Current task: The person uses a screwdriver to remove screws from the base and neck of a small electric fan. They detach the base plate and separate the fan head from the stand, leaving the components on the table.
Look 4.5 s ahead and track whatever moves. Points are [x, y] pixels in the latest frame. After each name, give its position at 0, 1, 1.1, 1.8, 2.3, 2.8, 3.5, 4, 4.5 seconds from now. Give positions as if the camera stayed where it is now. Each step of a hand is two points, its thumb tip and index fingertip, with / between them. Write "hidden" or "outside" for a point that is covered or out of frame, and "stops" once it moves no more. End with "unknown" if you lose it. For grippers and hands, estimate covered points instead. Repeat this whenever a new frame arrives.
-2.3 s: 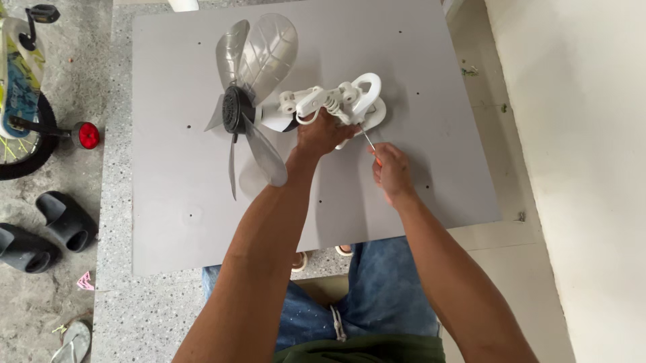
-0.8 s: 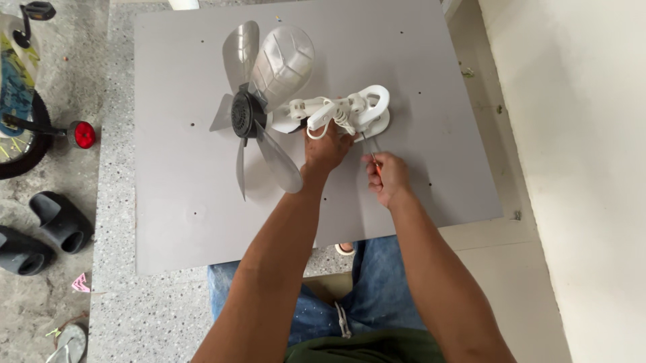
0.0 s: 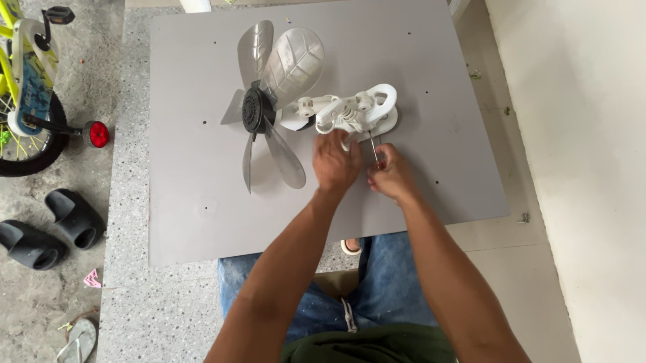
left hand: [356, 140]/[347, 131] [368, 125]/[371, 135] [371, 129]/[371, 138] [379, 134]/[374, 135] [378, 136]/[372, 139] [384, 145]/[378, 150] [372, 140]/[376, 142] [370, 120]/[373, 132] [364, 138]/[361, 142]
right hand: [368, 170]/[372, 151] [379, 166]/[378, 158] [380, 166]/[377, 159] [388, 169]/[385, 157] [383, 166]/[380, 155] [383, 167]/[383, 159] [375, 162]/[371, 162] [374, 167]/[373, 166] [391, 166]/[388, 169]

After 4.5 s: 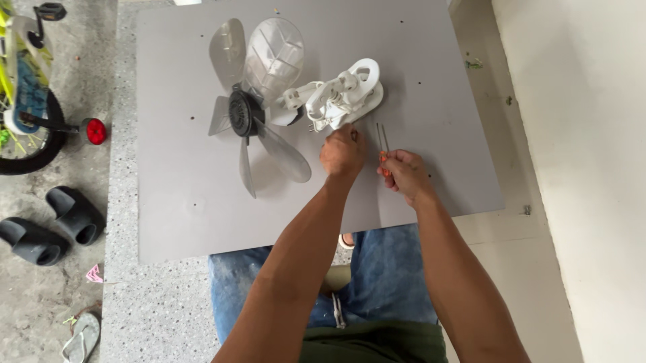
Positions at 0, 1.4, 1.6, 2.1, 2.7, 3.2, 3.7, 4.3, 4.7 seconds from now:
small white clip fan with gray blades: [296, 100] [290, 97] [278, 82] [283, 50] [312, 67] [315, 62] [307, 67] [311, 61] [313, 62]
orange-handled screwdriver: [383, 155] [378, 157] [378, 156] [380, 159] [381, 158] [374, 153] [327, 159] stops
left hand: [358, 134]/[355, 138] [329, 79]/[325, 81] [310, 71]/[307, 71] [283, 75]/[281, 75] [297, 106]/[288, 88] [294, 122]/[266, 86] [274, 134]/[255, 132] [297, 147]/[290, 139] [297, 146]/[291, 141]
right hand: [385, 161]/[382, 164] [378, 168]/[375, 167] [379, 167]/[376, 166] [379, 167]/[377, 168] [383, 169]/[381, 168] [372, 163]/[372, 161] [334, 170]/[331, 160] stops

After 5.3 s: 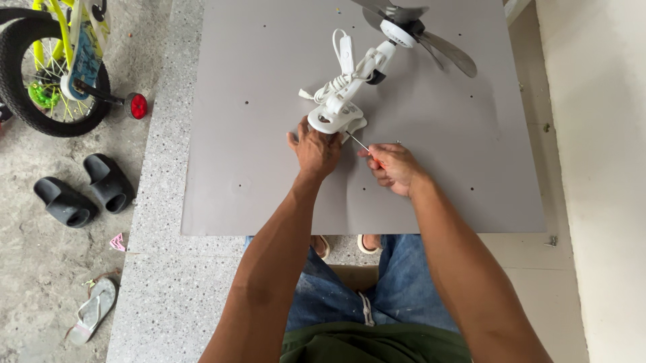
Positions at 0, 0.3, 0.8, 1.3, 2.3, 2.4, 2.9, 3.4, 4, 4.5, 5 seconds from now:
orange-handled screwdriver: [369, 153] [367, 148] [368, 151] [366, 151] [363, 143] [364, 145] [363, 146] [367, 150] [360, 144] [371, 145] [369, 152]
left hand: [339, 138]/[331, 124] [339, 138]/[332, 123] [340, 137]/[333, 126] [340, 138]/[335, 128] [342, 141]/[337, 128] [342, 140]/[336, 126] [342, 138]/[336, 126] [342, 139]/[335, 123] [341, 141]/[333, 119] [362, 135]/[363, 146] [337, 136]/[332, 123]
right hand: [373, 147]/[364, 156] [367, 156]/[367, 145] [364, 154]/[363, 148] [362, 151]/[356, 151] [369, 153]/[367, 148] [369, 149]/[365, 144] [364, 145]/[362, 140] [364, 145]/[357, 151] [361, 151]/[362, 143] [371, 151]/[365, 136] [378, 150]/[372, 165]

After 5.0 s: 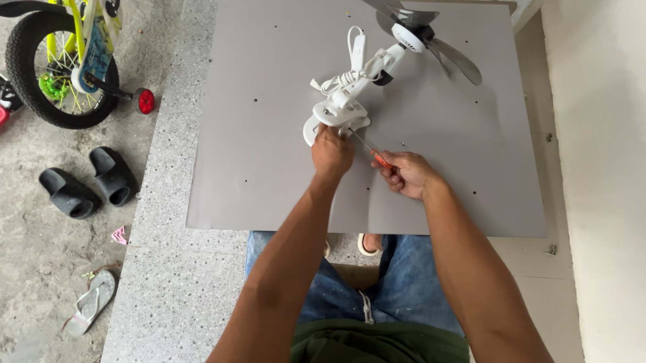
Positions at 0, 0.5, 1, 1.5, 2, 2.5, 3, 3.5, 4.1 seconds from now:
orange-handled screwdriver: [374, 154] [372, 150] [376, 149] [369, 151] [374, 136] [373, 134] [375, 131] [370, 131] [425, 136]
left hand: [343, 136]/[340, 123] [342, 136]/[338, 125] [344, 136]/[336, 124] [343, 137]/[338, 130] [349, 144]/[344, 135] [349, 145]/[342, 136] [348, 147]/[341, 137] [347, 147]/[341, 132] [348, 147]/[340, 130]
right hand: [384, 152]/[377, 167] [372, 155]/[380, 151] [374, 153]/[377, 149] [371, 157]/[374, 161] [361, 134]/[360, 141] [361, 135]/[358, 140] [359, 136]/[361, 137] [358, 131]/[359, 139] [413, 143]/[420, 143]

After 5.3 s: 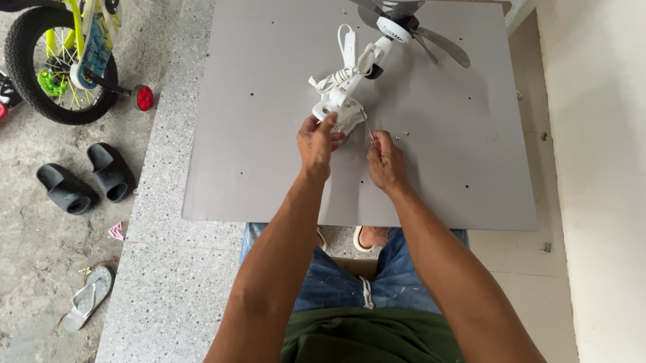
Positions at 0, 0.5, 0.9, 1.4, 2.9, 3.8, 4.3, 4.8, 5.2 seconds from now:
small white clip fan with gray blades: [367, 57] [364, 58] [365, 60] [348, 57] [339, 68] [341, 71] stops
orange-handled screwdriver: [373, 139] [370, 141] [368, 144] [370, 146] [362, 98] [356, 104] [356, 100] [356, 102] [362, 112]
left hand: [333, 115]/[329, 115] [312, 99]/[319, 106] [329, 96]/[315, 77] [318, 89]/[309, 78] [333, 82]/[331, 62] [334, 83]/[333, 64] stops
right hand: [373, 145]/[372, 138] [370, 148]/[370, 138] [369, 150]/[369, 138] [370, 153]/[370, 140] [365, 102]/[359, 101] [355, 109]/[356, 110] [358, 99]/[353, 97] [356, 100]/[355, 114] [360, 104]/[353, 107]

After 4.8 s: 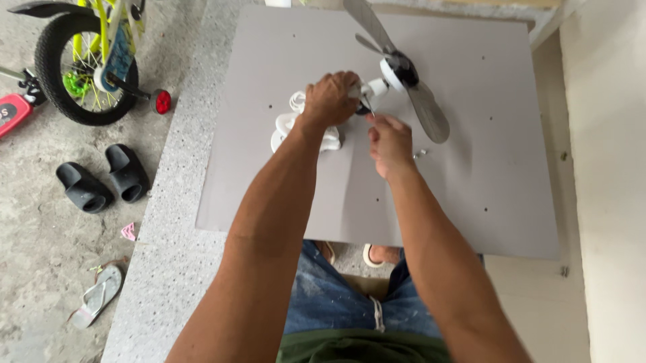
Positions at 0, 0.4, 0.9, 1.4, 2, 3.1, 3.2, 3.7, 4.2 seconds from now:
orange-handled screwdriver: [373, 117] [379, 127] [382, 127] [374, 119] [379, 124] [383, 126] [377, 123] [378, 127] [380, 130]
right hand: [373, 115]/[372, 129] [378, 119]/[370, 121] [376, 122]/[376, 120] [380, 118]/[371, 128] [381, 124]/[372, 124] [378, 126]/[382, 120] [379, 124]/[370, 128] stops

